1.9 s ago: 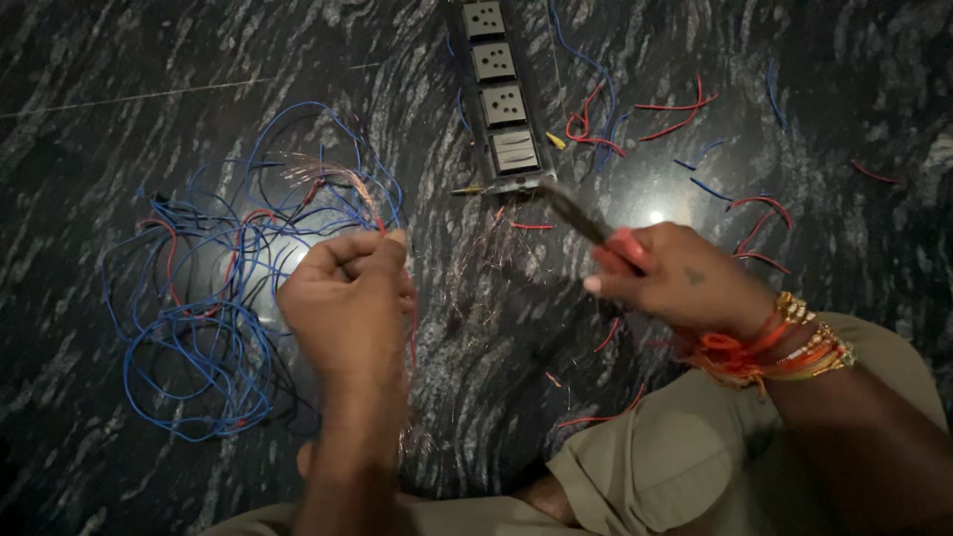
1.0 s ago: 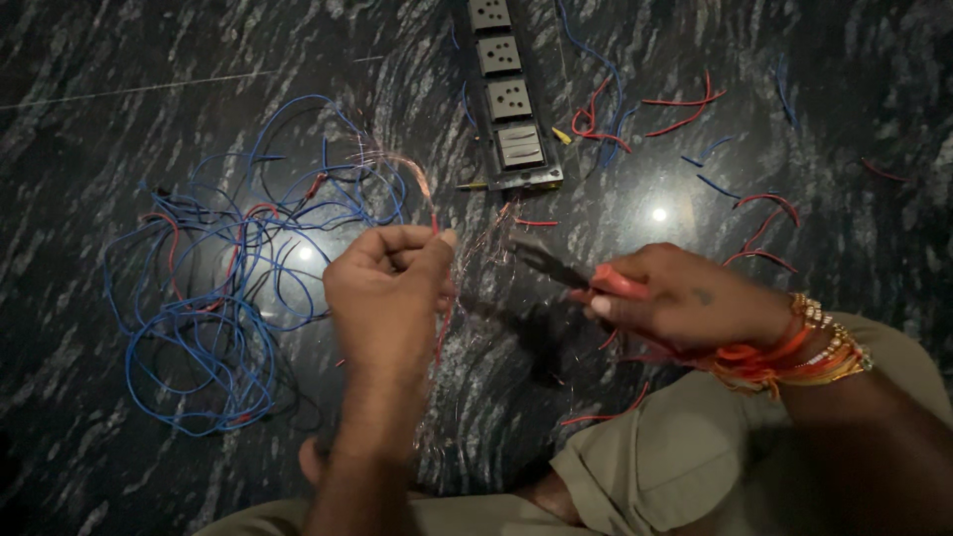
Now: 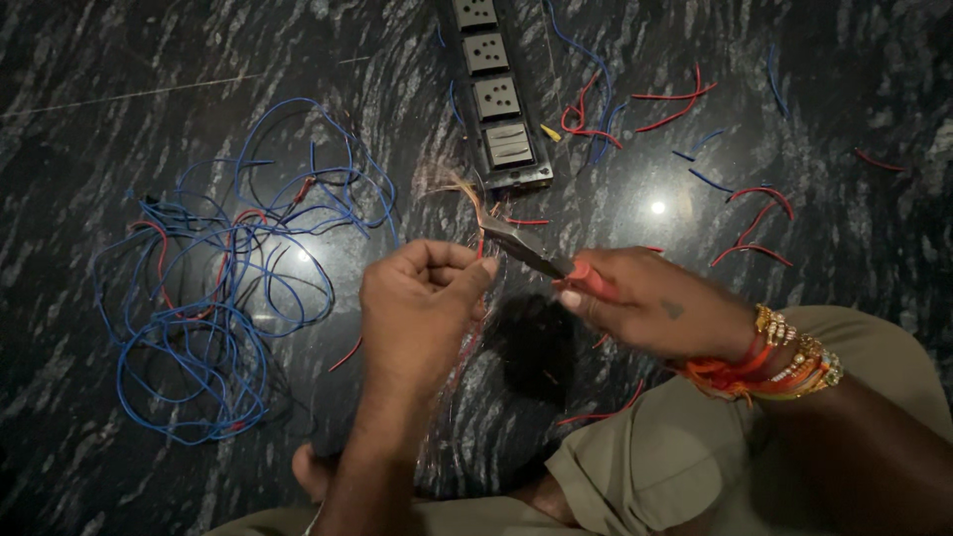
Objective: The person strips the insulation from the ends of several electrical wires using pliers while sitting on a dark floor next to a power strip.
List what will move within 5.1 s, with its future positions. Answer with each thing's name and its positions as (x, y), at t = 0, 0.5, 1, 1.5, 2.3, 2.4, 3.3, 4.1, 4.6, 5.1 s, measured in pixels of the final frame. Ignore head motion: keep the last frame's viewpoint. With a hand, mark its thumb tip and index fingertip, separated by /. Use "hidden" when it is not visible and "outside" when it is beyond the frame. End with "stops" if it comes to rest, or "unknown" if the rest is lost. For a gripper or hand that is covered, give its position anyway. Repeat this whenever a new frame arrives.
red-handled pliers: (575, 274) (570, 282) (578, 265) (570, 272) (572, 273) (569, 274) (566, 277) (606, 240) (620, 241) (593, 270)
red wire with frayed copper end: (481, 256) (479, 263) (476, 261) (476, 264) (475, 259) (473, 259) (475, 259) (492, 266) (346, 230) (421, 232)
left hand: (490, 262)/(479, 264) (488, 268)/(477, 270) (485, 269)/(474, 273) (485, 268)/(475, 275) (484, 264)/(474, 269) (483, 265)/(472, 269) (486, 265)/(473, 271) (496, 273)/(487, 275) (358, 229)/(349, 235) (430, 232)/(422, 241)
right hand: (563, 304)/(595, 311) (557, 305)/(582, 308) (561, 286)/(575, 305) (554, 297)/(581, 319) (551, 295)/(581, 323) (551, 299)/(573, 321) (547, 303)/(571, 324) (582, 249)/(602, 280) (605, 249)/(621, 279) (576, 294)/(600, 315)

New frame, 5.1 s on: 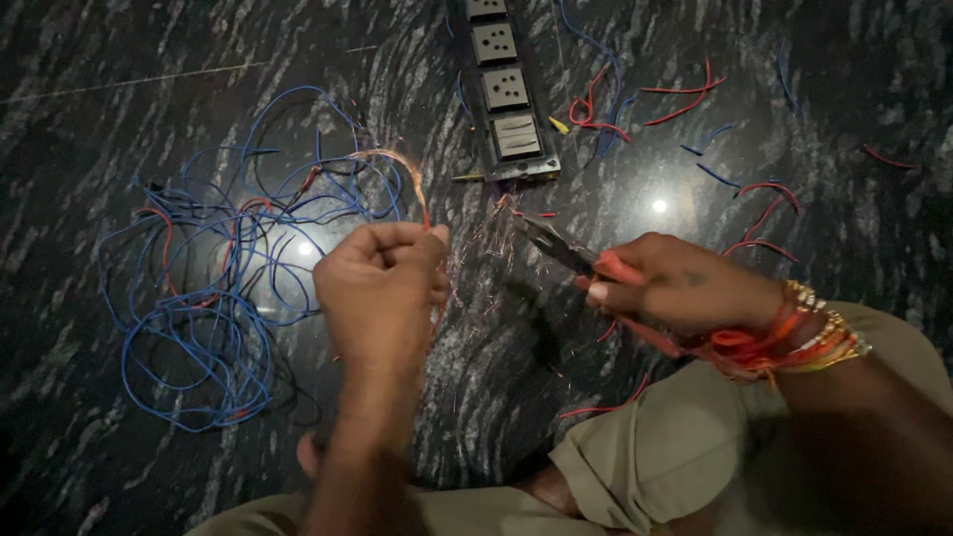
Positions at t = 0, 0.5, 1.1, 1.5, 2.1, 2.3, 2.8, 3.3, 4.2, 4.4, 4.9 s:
red-handled pliers: (600, 268) (619, 258) (601, 294) (595, 288) (628, 253) (637, 221) (625, 184) (553, 253) (570, 246) (560, 258) (567, 261)
red wire with frayed copper end: (427, 228) (439, 224) (467, 239) (516, 250) (477, 264) (454, 267) (458, 238) (462, 238) stops
left hand: (436, 228)/(428, 237) (454, 230)/(442, 235) (482, 246)/(468, 249) (527, 264)/(515, 259) (483, 270)/(468, 278) (460, 277)/(443, 277) (470, 245)/(457, 250) (473, 246)/(461, 251) (482, 249)/(470, 254) stops
right hand: (582, 292)/(606, 314) (609, 279)/(618, 295) (596, 321)/(583, 335) (603, 314)/(578, 328) (614, 272)/(620, 293) (634, 233)/(612, 245) (621, 247)/(578, 214) (561, 289)/(543, 284) (576, 270)/(551, 260) (564, 295)/(545, 298) (554, 299)/(560, 315)

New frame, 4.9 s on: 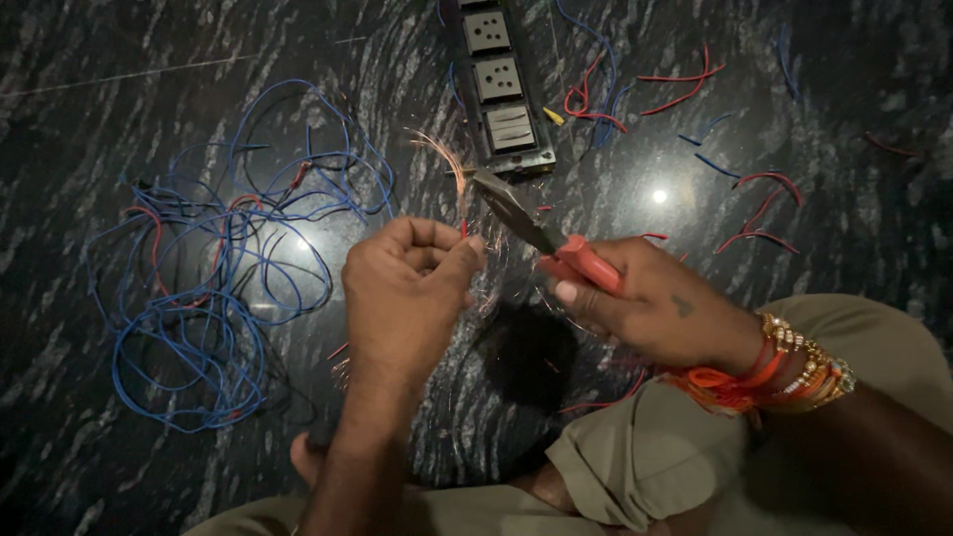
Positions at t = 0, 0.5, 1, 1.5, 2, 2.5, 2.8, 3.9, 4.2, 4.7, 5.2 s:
red-handled pliers: (564, 255) (580, 238) (554, 268) (560, 264) (559, 266) (554, 266) (551, 266) (559, 265) (562, 269) (553, 272) (555, 261)
right hand: (551, 293)/(558, 310) (561, 297)/(582, 298) (560, 300)/(541, 294) (565, 306)/(540, 291) (555, 297)/(579, 295) (557, 302)/(539, 293) (561, 309)/(539, 289) (561, 305)/(539, 282) (555, 295)/(546, 292) (550, 299)/(554, 288) (549, 296)/(548, 299)

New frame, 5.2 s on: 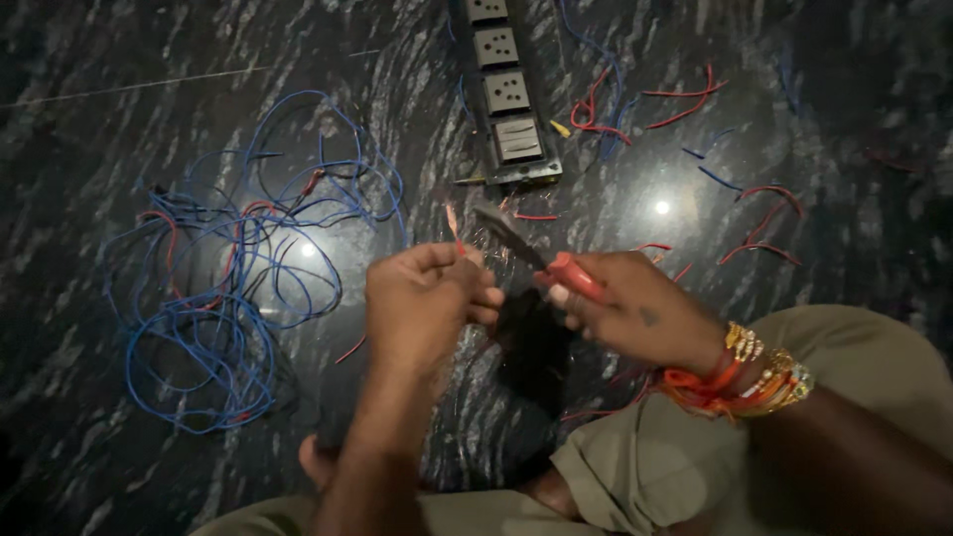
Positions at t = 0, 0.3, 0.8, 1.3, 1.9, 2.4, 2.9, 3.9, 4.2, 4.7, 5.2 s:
red-handled pliers: (557, 268) (551, 270) (552, 269) (584, 238) (649, 196) (601, 259) (581, 267) (613, 211) (677, 165) (603, 258) (599, 255)
red wire with frayed copper end: (463, 253) (464, 253) (468, 254) (480, 253) (370, 234) (426, 232) (474, 245) (498, 271) (416, 252) (391, 235) (457, 242)
left hand: (475, 252)/(479, 254) (477, 258)/(480, 262) (483, 259)/(483, 262) (490, 259)/(487, 258) (391, 233)/(396, 239) (439, 237)/(440, 238) (483, 252)/(483, 251) (498, 283)/(500, 284) (421, 263)/(429, 263) (407, 238)/(409, 240) (467, 250)/(465, 255)
right hand: (551, 302)/(549, 304) (565, 306)/(542, 299) (547, 303)/(535, 289) (572, 262)/(562, 269) (645, 209)/(634, 206) (602, 283)/(594, 291) (582, 298)/(560, 300) (584, 253)/(587, 265) (654, 181)/(649, 208) (591, 270)/(604, 297) (598, 283)/(588, 296)

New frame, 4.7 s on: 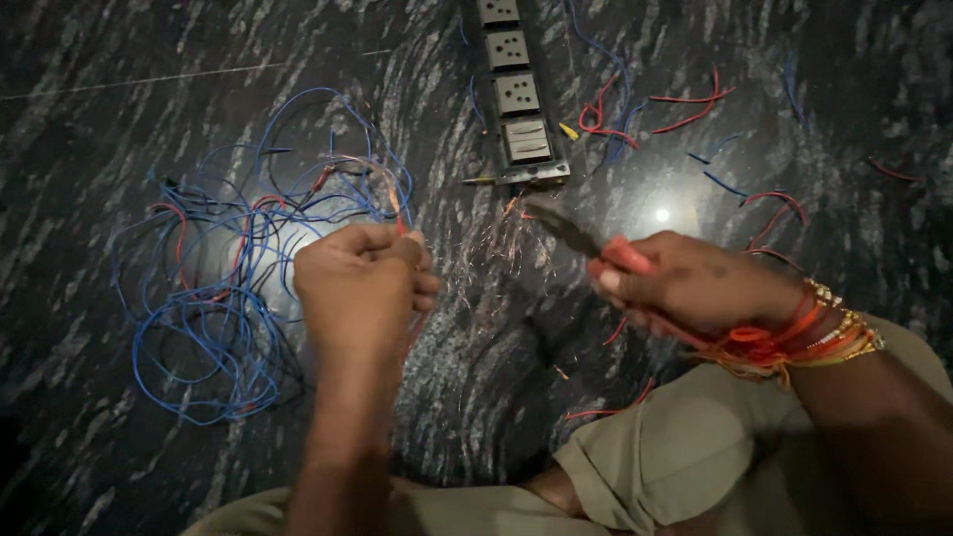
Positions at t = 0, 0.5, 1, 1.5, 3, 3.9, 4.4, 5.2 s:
red-handled pliers: (610, 258) (607, 254) (582, 262) (589, 261) (613, 243) (617, 256) (620, 212) (636, 202)
red wire with frayed copper end: (402, 229) (467, 238) (489, 250) (490, 251) (417, 205) (432, 212) (438, 210) (480, 229)
left hand: (418, 233)/(420, 235) (477, 247)/(474, 251) (497, 259)/(493, 263) (495, 261)/(495, 269) (429, 207)/(430, 208) (445, 215)/(447, 220) (450, 215)/(452, 220) (499, 240)/(492, 244)
right hand: (599, 270)/(610, 296) (606, 281)/(595, 294) (585, 294)/(580, 299) (579, 289)/(574, 298) (605, 270)/(600, 267) (649, 279)/(629, 260) (646, 265)/(622, 169) (626, 245)/(636, 152)

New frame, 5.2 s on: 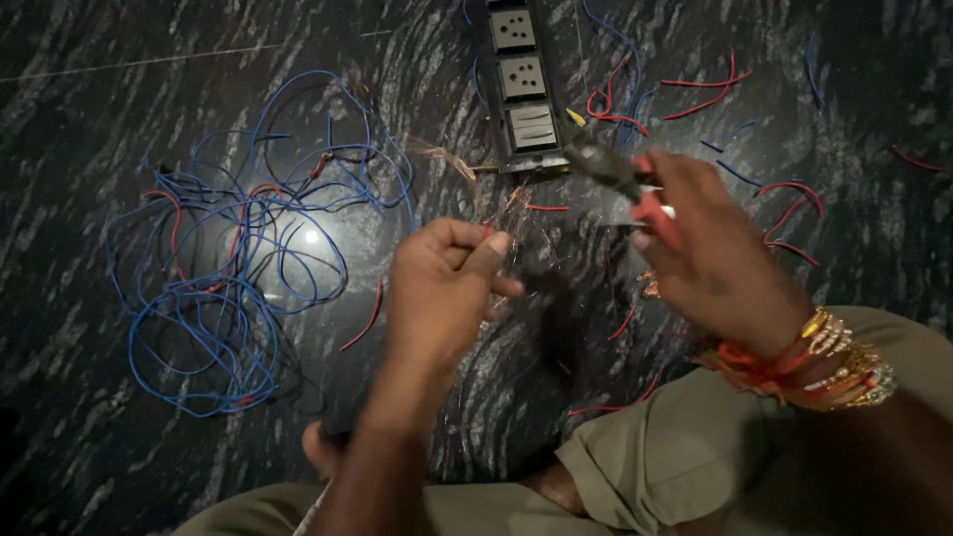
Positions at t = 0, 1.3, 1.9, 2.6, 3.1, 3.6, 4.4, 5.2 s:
red-handled pliers: (646, 198) (596, 250) (603, 251) (599, 254) (601, 246) (796, 121) (630, 228) (628, 228)
red wire with frayed copper end: (485, 225) (501, 237) (501, 238) (511, 245) (519, 247) (538, 275) (334, 172) (377, 187)
left hand: (505, 236)/(497, 240) (513, 246)/(509, 256) (513, 245)/(509, 255) (524, 250)/(521, 259) (531, 256)/(525, 263) (543, 292)/(533, 300) (352, 167)/(351, 173) (393, 184)/(389, 190)
right hand: (634, 242)/(646, 146) (600, 288)/(570, 231) (593, 283)/(590, 270) (592, 278)/(598, 268) (590, 273)/(580, 266) (771, 129)/(760, 130) (628, 249)/(620, 256) (651, 267)/(648, 251)

